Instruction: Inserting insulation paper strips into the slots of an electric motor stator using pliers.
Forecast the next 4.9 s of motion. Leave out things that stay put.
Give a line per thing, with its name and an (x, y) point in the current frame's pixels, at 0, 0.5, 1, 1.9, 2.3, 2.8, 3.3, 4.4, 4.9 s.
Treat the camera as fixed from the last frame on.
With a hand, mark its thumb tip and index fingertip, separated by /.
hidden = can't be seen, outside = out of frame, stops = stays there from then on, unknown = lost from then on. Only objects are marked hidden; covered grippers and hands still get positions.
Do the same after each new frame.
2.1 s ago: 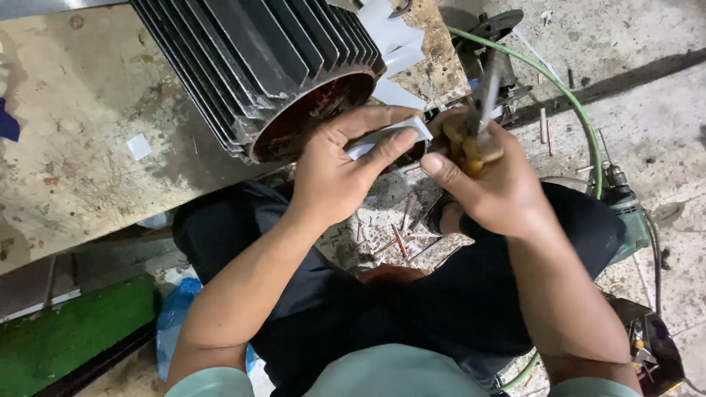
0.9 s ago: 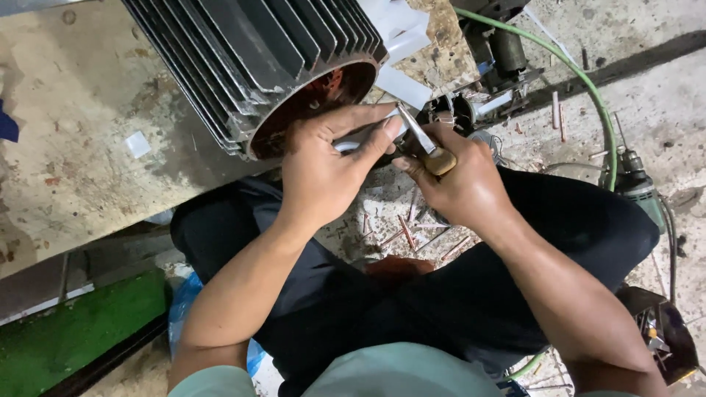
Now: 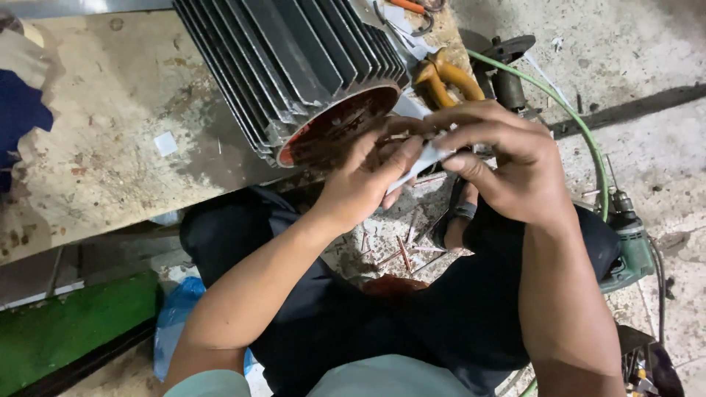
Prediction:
white insulation paper strip: (419, 163) (434, 167) (445, 186) (476, 139) (442, 153) (446, 184) (454, 180) (408, 159) (338, 138)
left hand: (413, 152)/(429, 135) (439, 155)/(439, 112) (448, 150)/(455, 129) (439, 179)/(442, 146) (442, 156)/(449, 132) (454, 154)/(468, 131) (453, 165)/(458, 147) (361, 164)/(371, 160) (325, 151)/(368, 165)
right hand: (443, 164)/(439, 149) (451, 134)/(460, 123) (461, 126)/(462, 118) (505, 111)/(513, 98) (448, 139)/(459, 129) (474, 136)/(480, 122) (481, 151)/(491, 124) (382, 154)/(390, 142) (345, 137)/(359, 130)

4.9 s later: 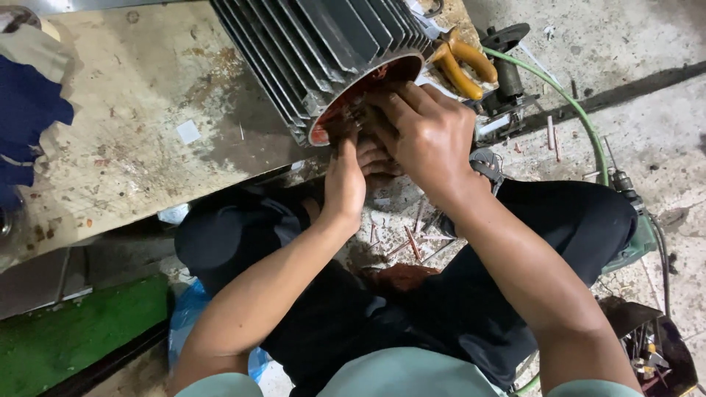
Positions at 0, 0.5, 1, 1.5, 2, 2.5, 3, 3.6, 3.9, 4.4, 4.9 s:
white insulation paper strip: (364, 115) (368, 108) (371, 100) (372, 99) (370, 102) (367, 101) (368, 100) (357, 98) (359, 99) (363, 95) (368, 91)
left hand: (346, 133)/(388, 146) (344, 138)/(368, 130) (338, 122)/(364, 105) (344, 124)/(378, 122) (344, 126)/(374, 111) (354, 128)/(365, 115) (349, 121)/(362, 105) (350, 133)/(393, 129) (357, 131)/(401, 142) (406, 124)/(405, 106) (448, 182)/(445, 158)
right hand: (371, 114)/(385, 106) (372, 110)/(384, 101) (388, 128)/(392, 100) (405, 125)/(390, 96) (398, 133)/(385, 105) (393, 121)/(390, 99) (379, 114)/(381, 103) (381, 63)/(397, 77) (385, 67)/(393, 69) (409, 118)/(401, 100) (404, 106)/(423, 73)

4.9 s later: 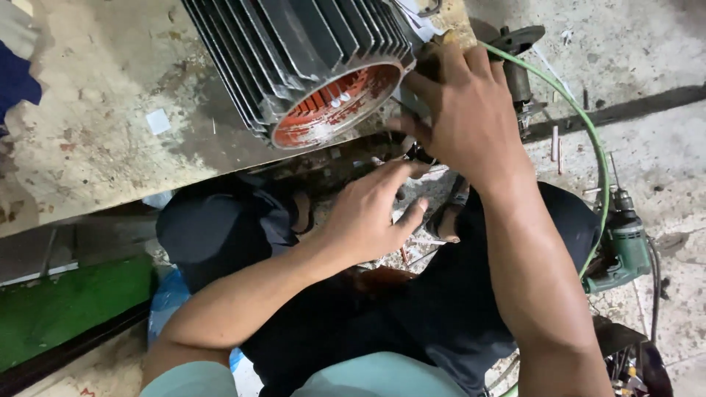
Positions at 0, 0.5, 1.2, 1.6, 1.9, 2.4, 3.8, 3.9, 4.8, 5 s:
yellow-handled needle-nose pliers: (449, 40) (449, 40) (449, 40) (449, 40) (449, 40) (449, 40) (449, 40) (449, 40) (447, 186) (444, 188)
white insulation paper strip: hidden (453, 131) (396, 157) (395, 149) (399, 152) (401, 151) (385, 148) (391, 147) (389, 153) (387, 152)
left hand: (425, 202)/(425, 175) (410, 157)/(415, 121) (401, 164)/(405, 139) (396, 159)/(398, 131) (398, 156)/(402, 129) (400, 146)/(403, 134) (388, 140)/(396, 129) (392, 136)/(400, 124) (392, 146)/(399, 131) (396, 144)/(401, 130)
right hand: (385, 116)/(410, 81) (464, 161)/(472, 145) (431, 151)/(427, 149) (411, 150)/(413, 139) (410, 138)/(415, 133) (407, 149)/(414, 138) (417, 146)/(411, 135) (430, 94)/(463, 44) (426, 197)/(418, 165) (421, 195)/(415, 169)

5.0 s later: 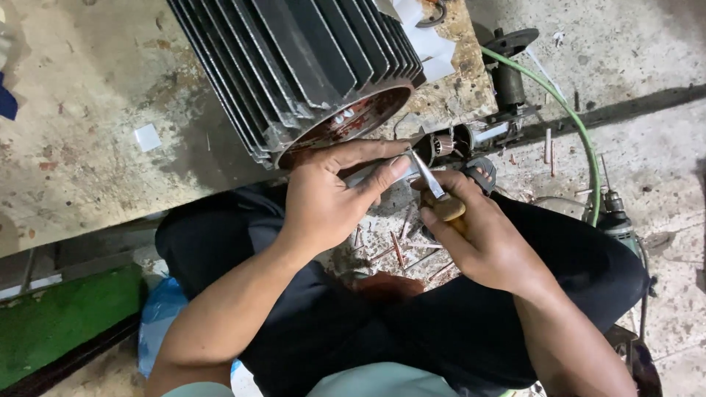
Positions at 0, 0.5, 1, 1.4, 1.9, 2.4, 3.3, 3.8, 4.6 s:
yellow-handled needle-nose pliers: (446, 205) (448, 197) (452, 198) (452, 184) (517, 162) (493, 162) (473, 202) (480, 201) (484, 192)
white insulation paper strip: (388, 171) (391, 167) (403, 176) (375, 170) (423, 192) (409, 191) (387, 199) (390, 192) (417, 174)
left hand: (401, 169)/(405, 151) (409, 167)/(412, 151) (405, 174)/(398, 160) (361, 160)/(396, 152) (414, 208)/(407, 166) (417, 200)/(427, 176) (414, 200)/(412, 180) (419, 187)/(426, 171) (418, 183)/(425, 162)
right hand: (424, 215)/(416, 187) (419, 205)/(430, 178) (409, 224)/(425, 165) (407, 210)/(428, 164) (475, 177)/(485, 140) (454, 182)/(455, 195) (430, 185)/(437, 179) (434, 188)/(443, 191) (429, 185)/(442, 185)

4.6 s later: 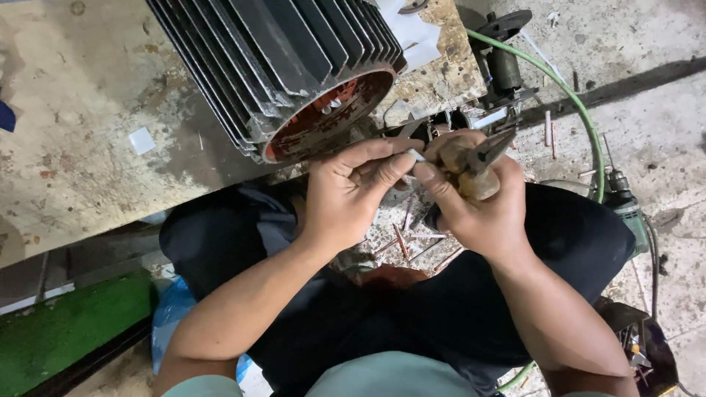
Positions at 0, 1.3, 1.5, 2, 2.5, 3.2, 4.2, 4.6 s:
yellow-handled needle-nose pliers: (474, 170) (446, 176) (489, 125) (424, 64) stops
white insulation paper strip: (408, 158) (385, 159) (392, 141) (408, 165) (419, 182) (409, 180) (390, 146) (449, 137)
left hand: (409, 166)/(416, 145) (401, 163)/(402, 142) (389, 148)/(398, 122) (413, 165)/(408, 120) (410, 153)/(415, 141) (424, 151)/(430, 133) (372, 138)/(368, 113) (432, 172)/(425, 131)
right hand: (420, 168)/(433, 167) (412, 176)/(424, 144) (462, 145)/(495, 117) (413, 91)/(430, 60) (424, 158)/(430, 136) (434, 134)/(442, 123) (413, 170)/(411, 154) (463, 108)/(476, 96)

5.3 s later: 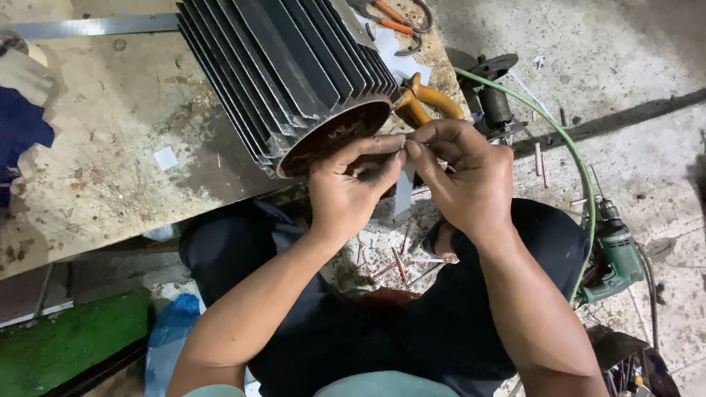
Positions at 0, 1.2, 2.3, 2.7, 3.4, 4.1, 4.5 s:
white insulation paper strip: (405, 179) (403, 171) hidden hidden (355, 118) (349, 125) hidden
left hand: (406, 156)/(402, 142) (393, 164)/(387, 137) (367, 197)/(343, 142) (370, 194)/(339, 138) (348, 185)/(332, 149) (347, 193)/(331, 157) (333, 195)/(342, 179)
right hand: (407, 143)/(411, 134) (389, 177)/(391, 158) (358, 126)/(359, 131) (349, 120)/(355, 121) (360, 134)/(359, 132) (362, 143)/(357, 135) (363, 144)/(357, 134)

